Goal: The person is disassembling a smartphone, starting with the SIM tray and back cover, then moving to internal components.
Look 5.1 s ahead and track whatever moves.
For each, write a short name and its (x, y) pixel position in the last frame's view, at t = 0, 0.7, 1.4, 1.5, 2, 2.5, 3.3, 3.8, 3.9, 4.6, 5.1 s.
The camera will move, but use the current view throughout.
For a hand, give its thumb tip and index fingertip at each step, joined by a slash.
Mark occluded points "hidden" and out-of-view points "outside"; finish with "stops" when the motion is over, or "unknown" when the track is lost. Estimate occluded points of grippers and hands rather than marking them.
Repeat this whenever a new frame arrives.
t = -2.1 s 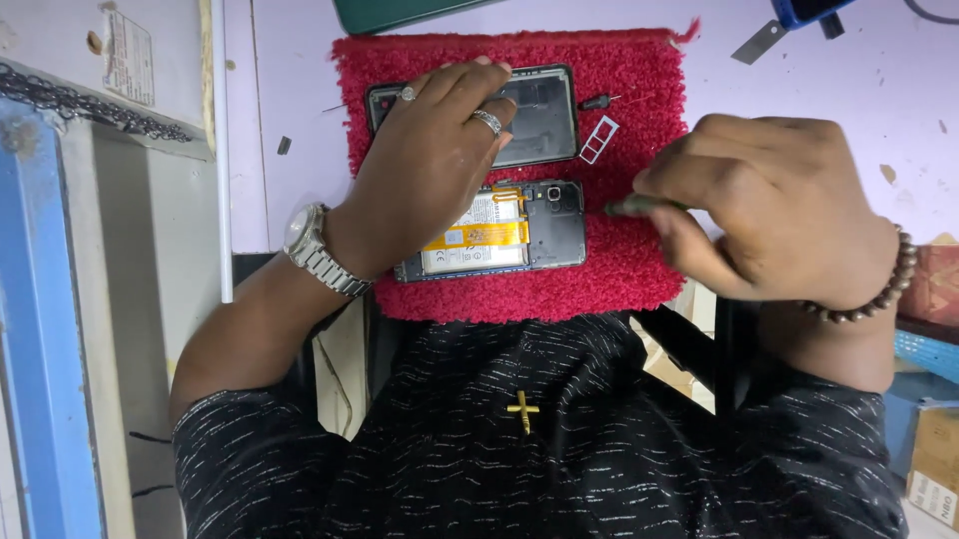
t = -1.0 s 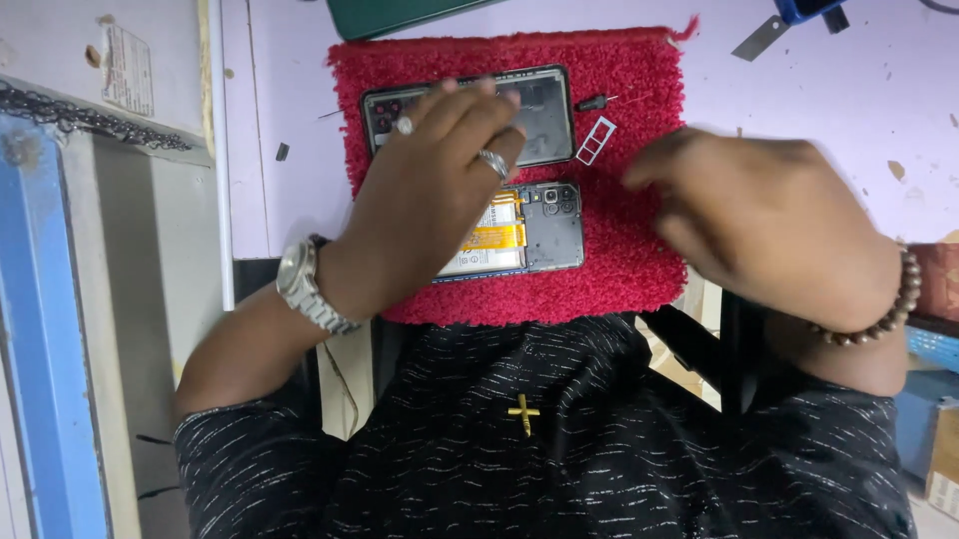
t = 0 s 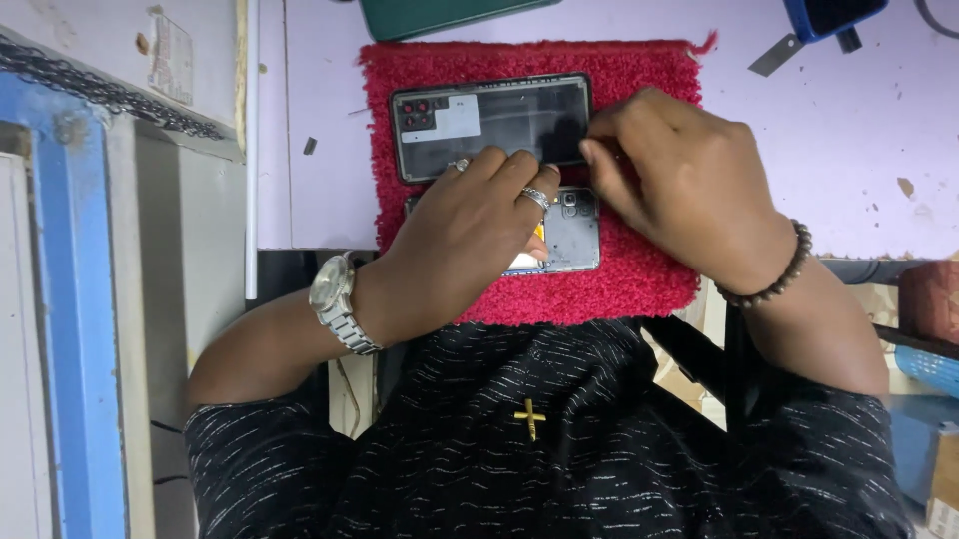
green precision screwdriver: hidden (687, 229) (689, 216) (683, 222) (671, 250) (659, 246) (641, 246) stops
opened smartphone body with exposed battery: (505, 232) (505, 226) (503, 216) (502, 215) (500, 217) (500, 217) (500, 216) (496, 219) (496, 221) (495, 219) (498, 213)
left hand: (528, 241)/(550, 176) (535, 265)/(573, 213) (542, 256)/(561, 204) (540, 257)/(560, 203) (533, 258)/(562, 208) (531, 251)/(562, 205) (534, 262)/(562, 205) stops
right hand: (590, 150)/(612, 145) (638, 251)/(681, 204) (633, 245)/(686, 188) (627, 261)/(678, 194) (653, 275)/(646, 212) (618, 281)/(676, 242) (667, 270)/(642, 250) (645, 277)/(651, 242) (659, 282)/(642, 252) (658, 319)/(634, 254) (646, 281)/(660, 256)

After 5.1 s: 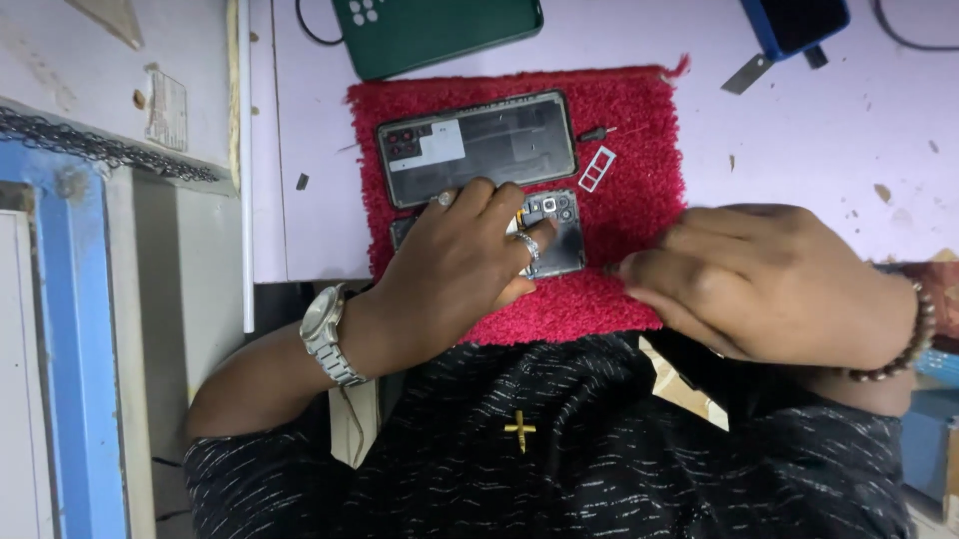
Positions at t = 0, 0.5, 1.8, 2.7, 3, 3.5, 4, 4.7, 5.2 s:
green precision screwdriver: (620, 271) (622, 262) (618, 264) (679, 210) (684, 193) (669, 187) (664, 190) (668, 190) (676, 179)
left hand: (522, 286)/(544, 227) (521, 284)/(547, 222) (519, 283)/(545, 225) (571, 269)/(572, 256) (584, 254)/(561, 269) (579, 262)/(565, 280) (538, 226)/(522, 259) (530, 196)/(523, 232) (502, 202)/(503, 224)
right hand: (633, 302)/(645, 278) (635, 279)/(647, 270) (658, 283)/(643, 266) (674, 203)/(657, 213) (680, 177)/(673, 190) (660, 175)/(671, 170) (658, 179)/(667, 163) (658, 182)/(668, 164) (652, 196)/(683, 143)

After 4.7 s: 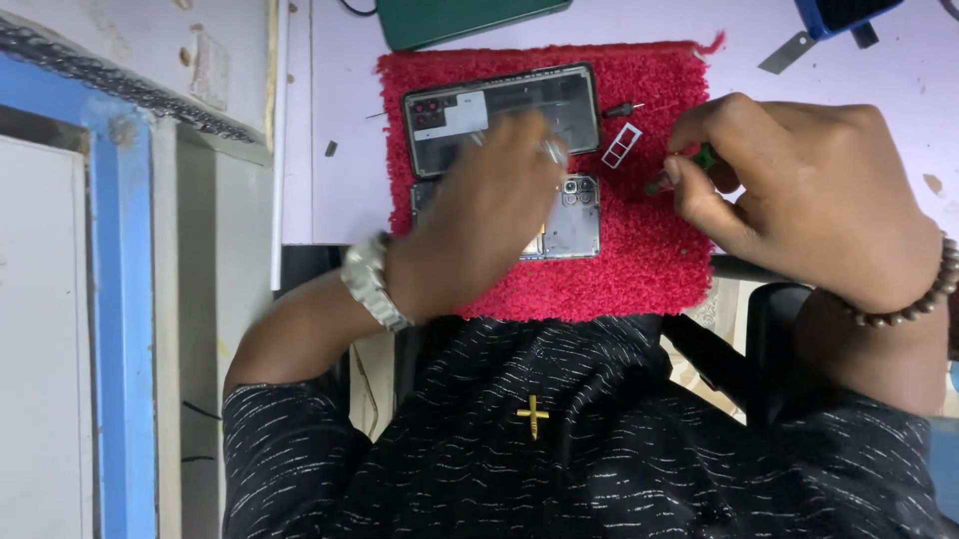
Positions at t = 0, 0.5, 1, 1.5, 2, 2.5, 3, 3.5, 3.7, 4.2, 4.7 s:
green precision screwdriver: (689, 166) (699, 156) (654, 235) (625, 240) (625, 223) (622, 245) (585, 254) (579, 247) (591, 247) (596, 250) (598, 253)
left hand: (548, 169)/(540, 205) (521, 174)/(521, 196) (510, 240)/(548, 193) (524, 264)/(503, 258) (515, 244)/(494, 265) (520, 250)/(492, 272) (527, 234)/(489, 267) (518, 244)/(491, 271) (541, 278)/(528, 236) (485, 139)/(506, 76) (502, 266)/(481, 265)
right hand: (679, 158)/(691, 140) (673, 173)/(708, 119) (623, 251)/(650, 249) (589, 260)/(615, 253) (606, 234)/(635, 193) (581, 265)/(630, 265) (576, 272)/(593, 245) (597, 264)/(604, 265) (579, 267)/(620, 262) (584, 269)/(641, 263) (589, 283)/(624, 266)

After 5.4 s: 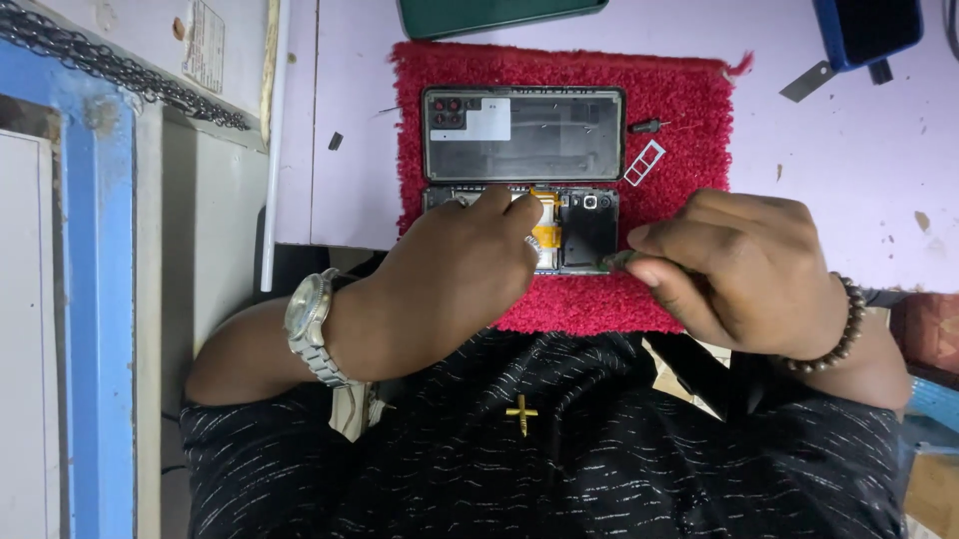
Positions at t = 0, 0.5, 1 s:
green precision screwdriver: (632, 259) (681, 262) (710, 257)
left hand: (474, 257)/(478, 293) (574, 269)/(546, 277) (507, 122)/(527, 99)
right hand: (636, 272)/(639, 257) (675, 261)/(686, 265) (712, 244)/(716, 248)

